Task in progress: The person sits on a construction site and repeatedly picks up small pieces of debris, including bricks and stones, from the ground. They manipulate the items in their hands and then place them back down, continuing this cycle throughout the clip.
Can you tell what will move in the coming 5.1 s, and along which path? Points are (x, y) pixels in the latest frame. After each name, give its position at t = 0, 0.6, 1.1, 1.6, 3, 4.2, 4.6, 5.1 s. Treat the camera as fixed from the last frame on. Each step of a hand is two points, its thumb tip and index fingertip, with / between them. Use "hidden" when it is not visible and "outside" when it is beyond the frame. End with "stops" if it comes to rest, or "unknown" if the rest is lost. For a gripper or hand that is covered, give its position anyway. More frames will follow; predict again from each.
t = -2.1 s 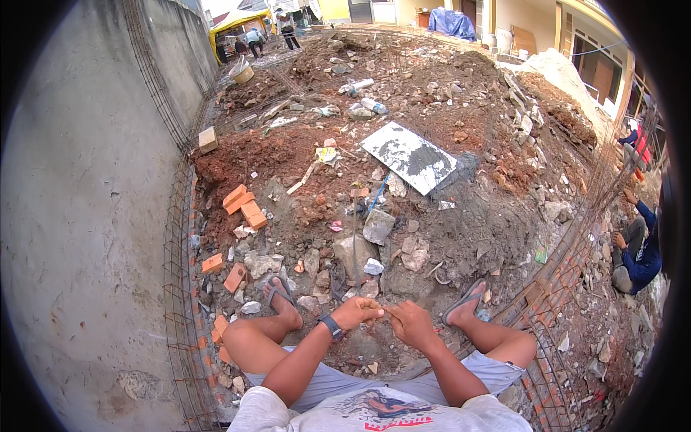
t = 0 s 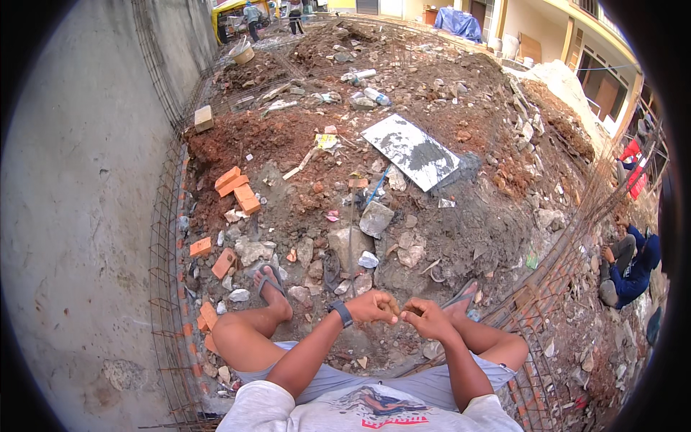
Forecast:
short piece of thin dark wire: (398, 313) (404, 300) (416, 290) (411, 283) (405, 281) (401, 280) (395, 289) (400, 294)
left hand: (395, 321)/(396, 316) (401, 295)/(402, 293) (410, 284)/(406, 283) (407, 279)/(401, 274) (399, 278)/(391, 274) (394, 278)/(387, 274) (391, 285)/(384, 281) (394, 290)/(388, 286)
right hand: (403, 314)/(404, 312) (410, 302)/(403, 307) (427, 294)/(421, 289) (414, 292)/(424, 274) (410, 287)/(414, 283) (410, 284)/(408, 289) (408, 298)/(413, 294) (407, 294)/(405, 310)

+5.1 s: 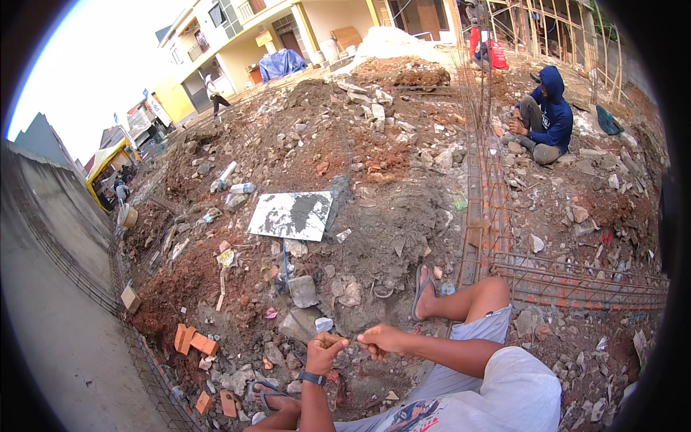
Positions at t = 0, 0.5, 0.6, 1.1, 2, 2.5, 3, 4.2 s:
short piece of thin dark wire: (353, 340) (353, 341) (354, 343) (353, 343) (353, 350) (358, 348) (357, 346) (336, 326)
left hand: (346, 341)/(340, 341) (347, 343)/(341, 344) (345, 343)/(338, 344) (344, 345)/(337, 345) (343, 349)/(337, 349) (346, 349)/(341, 348) (353, 348)/(339, 352) (325, 316)/(319, 312)
right hand: (356, 338)/(367, 348) (361, 339)/(371, 349) (362, 340)/(371, 343) (365, 340)/(372, 349) (365, 351)/(374, 356) (370, 347)/(372, 354) (363, 349)/(365, 347) (347, 354)/(355, 352)

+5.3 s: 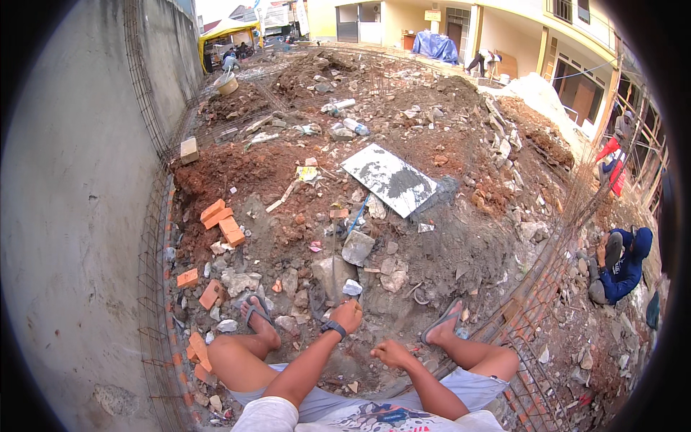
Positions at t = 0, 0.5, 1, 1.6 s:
short piece of thin dark wire: (364, 322) (367, 303) (335, 269) (327, 234)
left hand: (358, 310)/(357, 309) (356, 307)/(355, 304) (342, 281)/(336, 277) (339, 245)/(332, 240)
right hand: (371, 346)/(374, 350) (390, 329)/(393, 334) (407, 312)/(410, 311) (418, 319)/(415, 328)

